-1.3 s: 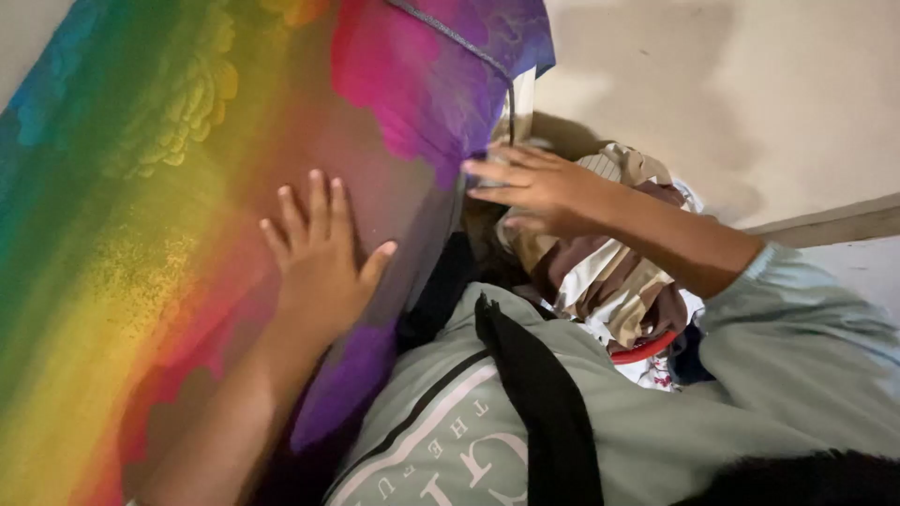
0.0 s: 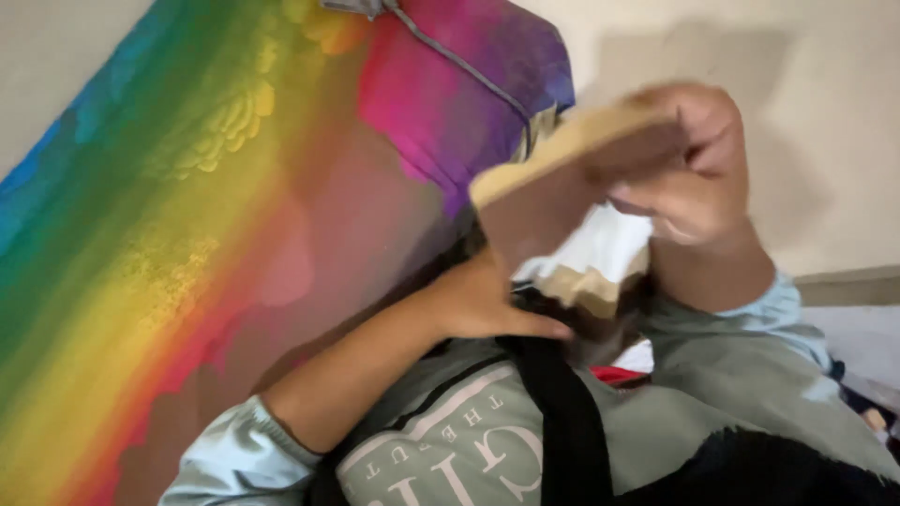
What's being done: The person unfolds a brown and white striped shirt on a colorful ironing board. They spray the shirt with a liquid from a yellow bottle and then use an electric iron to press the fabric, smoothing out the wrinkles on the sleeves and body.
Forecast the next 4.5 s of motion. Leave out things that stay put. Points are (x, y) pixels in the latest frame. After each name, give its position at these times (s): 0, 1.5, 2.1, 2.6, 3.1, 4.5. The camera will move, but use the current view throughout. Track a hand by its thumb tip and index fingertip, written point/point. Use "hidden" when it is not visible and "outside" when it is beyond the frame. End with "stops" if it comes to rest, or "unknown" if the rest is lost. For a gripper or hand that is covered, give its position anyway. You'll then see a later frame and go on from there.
brown and white striped shirt: (584, 225) (6, 303) (29, 313) (44, 328) (45, 329) outside
left hand: (561, 336)/(561, 233) (78, 355)/(11, 335) (1, 495)/outside unknown
right hand: (607, 178)/(610, 127) (189, 230)/(157, 183) (220, 231)/(247, 198) (229, 235)/(254, 207) (228, 240)/(237, 206) outside

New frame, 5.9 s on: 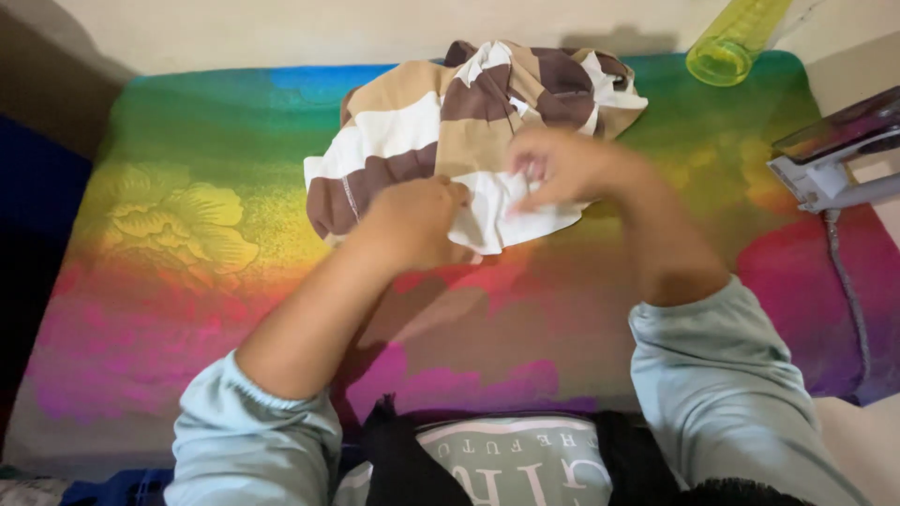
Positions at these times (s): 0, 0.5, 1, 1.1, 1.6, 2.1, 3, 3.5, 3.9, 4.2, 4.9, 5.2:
brown and white striped shirt: (464, 141) (470, 148) (477, 153) (480, 163) (471, 151) (467, 162) (489, 160) (450, 151) (500, 194) (523, 217) (457, 168) (485, 163)
left hand: (473, 261)/(463, 204) (443, 138)/(459, 135) (431, 173)/(472, 144) (420, 166)/(452, 136) (470, 196)/(473, 144) (456, 213)/(467, 165) (414, 168)/(430, 172) (483, 157)/(446, 95) (560, 304)/(584, 251) (561, 352)/(602, 312) (366, 109)/(361, 110) (356, 119)/(317, 77)
right hand: (518, 213)/(515, 176) (554, 93)/(550, 119) (546, 151)/(529, 119) (556, 178)/(536, 140) (505, 158)/(502, 152) (567, 164)/(564, 155) (585, 166)/(575, 120) (501, 186)/(498, 176) (494, 197)/(488, 169) (501, 205)/(493, 167) (678, 79)/(684, 54) (779, 39)/(795, 16)

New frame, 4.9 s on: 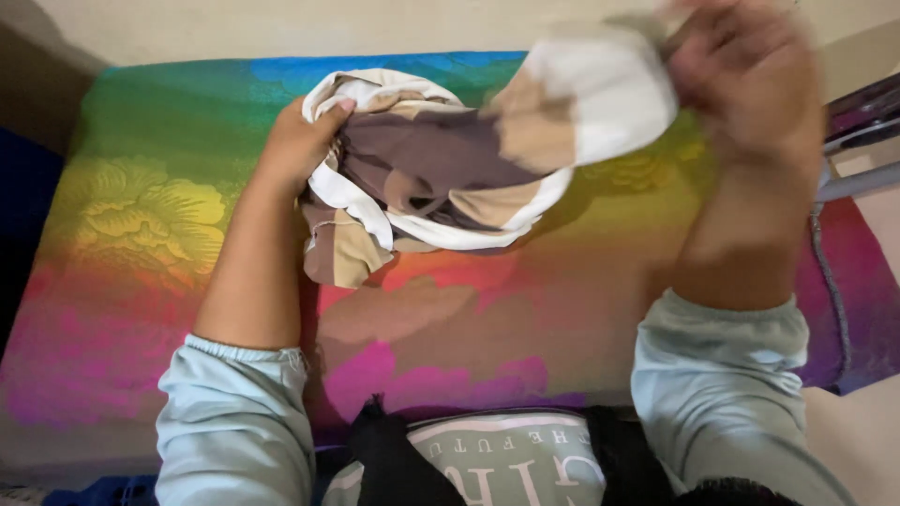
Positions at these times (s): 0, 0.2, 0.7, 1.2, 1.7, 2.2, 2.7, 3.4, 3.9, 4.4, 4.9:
brown and white striped shirt: (443, 162) (471, 155) (459, 161) (496, 144) (476, 158) (483, 176) (481, 173) (479, 162) (481, 179) (487, 157) (466, 172)
left hand: (348, 101)/(343, 102) (338, 113)/(295, 68) (433, 179)/(378, 165) (368, 154)/(336, 60) (455, 195)/(466, 172) (461, 155)/(439, 114) (427, 119)/(439, 116) (524, 234)/(549, 192) (380, 143)/(402, 141) (339, 111)/(331, 85) (428, 135)/(449, 128)
right hand: (663, 68)/(669, 43) (761, 26)/(777, 4) (466, 210)/(447, 147) outside (520, 134)/(517, 97) (523, 96)/(515, 97) (565, 63)/(555, 57) (453, 140)/(445, 147) (575, 162)/(579, 171) outside (526, 170)/(518, 50)

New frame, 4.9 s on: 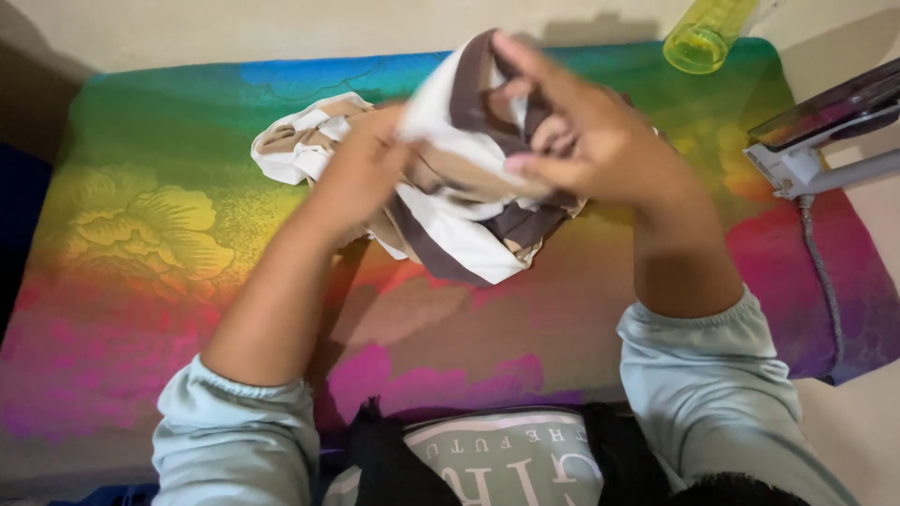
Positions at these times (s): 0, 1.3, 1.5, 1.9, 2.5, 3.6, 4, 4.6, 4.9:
brown and white striped shirt: (457, 169) (457, 157) (441, 153) (452, 159) (444, 182) (446, 204) (446, 205) (450, 198) (451, 200)
left hand: (419, 132)/(440, 125) (303, 75)/(320, 70) (284, 80)/(245, 51) (420, 203)/(429, 170) (468, 239)/(466, 230) (506, 344)/(503, 323) (506, 341)/(503, 320) (426, 208)/(400, 152) (445, 191)/(432, 173)
right hand: (517, 165)/(507, 43) (629, 74)/(612, 38) (588, 72)/(593, 30) (484, 206)/(486, 185) (480, 167)/(506, 150) (497, 169)/(518, 162) (506, 98)/(518, 111) (503, 166)/(520, 155) (477, 185)/(499, 181)

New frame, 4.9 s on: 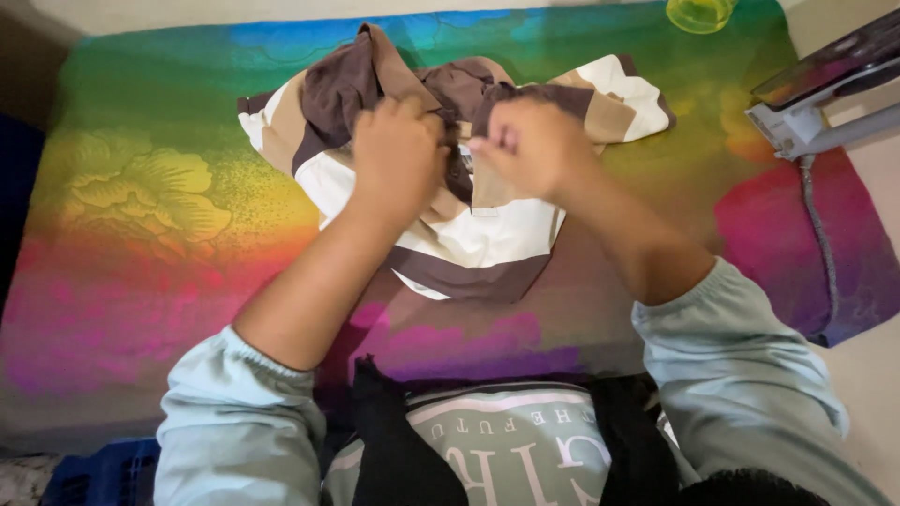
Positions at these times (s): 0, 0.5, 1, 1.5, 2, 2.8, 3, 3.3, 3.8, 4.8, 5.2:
left hand: (443, 159)/(430, 141) (454, 176)/(451, 168) (462, 163)/(465, 153) (460, 162)/(464, 155) (462, 166)/(465, 156) (462, 163)/(460, 146) (479, 198)/(484, 161) (481, 192)/(489, 183) (475, 162)/(461, 150) (471, 160)/(470, 145) (475, 156)/(477, 144)
right hand: (478, 153)/(501, 148) (491, 168)/(510, 152) (480, 167)/(487, 146) (476, 169)/(484, 152) (500, 163)/(480, 154) (489, 150)/(486, 142) (486, 151)/(508, 128) (484, 157)/(503, 140) (497, 152)/(498, 140) (492, 145)/(483, 142) (486, 158)/(485, 137)

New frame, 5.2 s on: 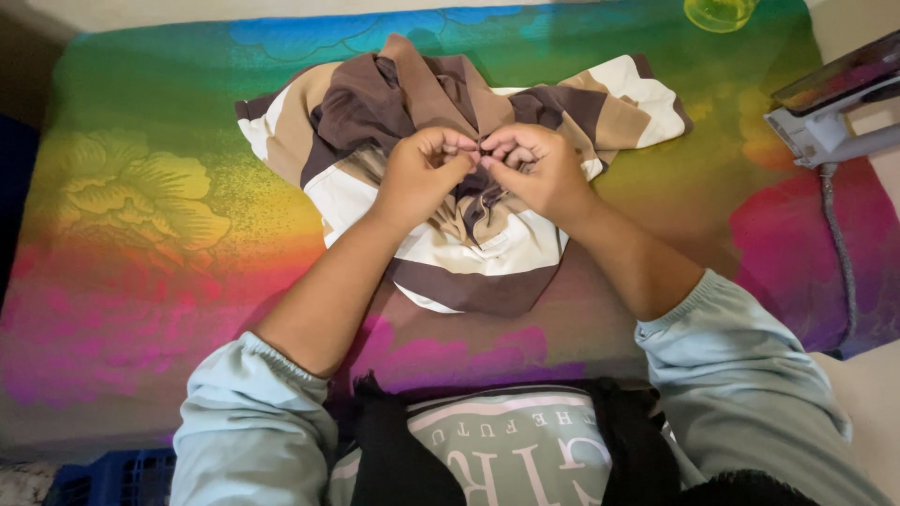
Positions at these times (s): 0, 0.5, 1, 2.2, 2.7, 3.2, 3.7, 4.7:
brown and white striped shirt: (447, 171) (446, 168) (443, 168) (443, 162) (429, 173) (464, 99) (462, 99) (445, 112)
yellow spray bottle: (720, 13) (720, 13) (720, 13) (720, 13) (720, 13) (720, 13) outside (720, 164)
left hand: (474, 159)/(476, 146) (470, 163)/(465, 154) (477, 170)/(476, 140) (340, 112)/(271, 38) (362, 143)/(369, 113) (323, 89)/(262, 20) (368, 139)/(333, 115) (335, 129)/(332, 151)
right hand: (485, 161)/(485, 140) (487, 152)/(487, 143) (481, 158)/(492, 125) (530, 114)/(555, 68) (467, 198)/(478, 122) outside outside (649, 55)/(663, 88)

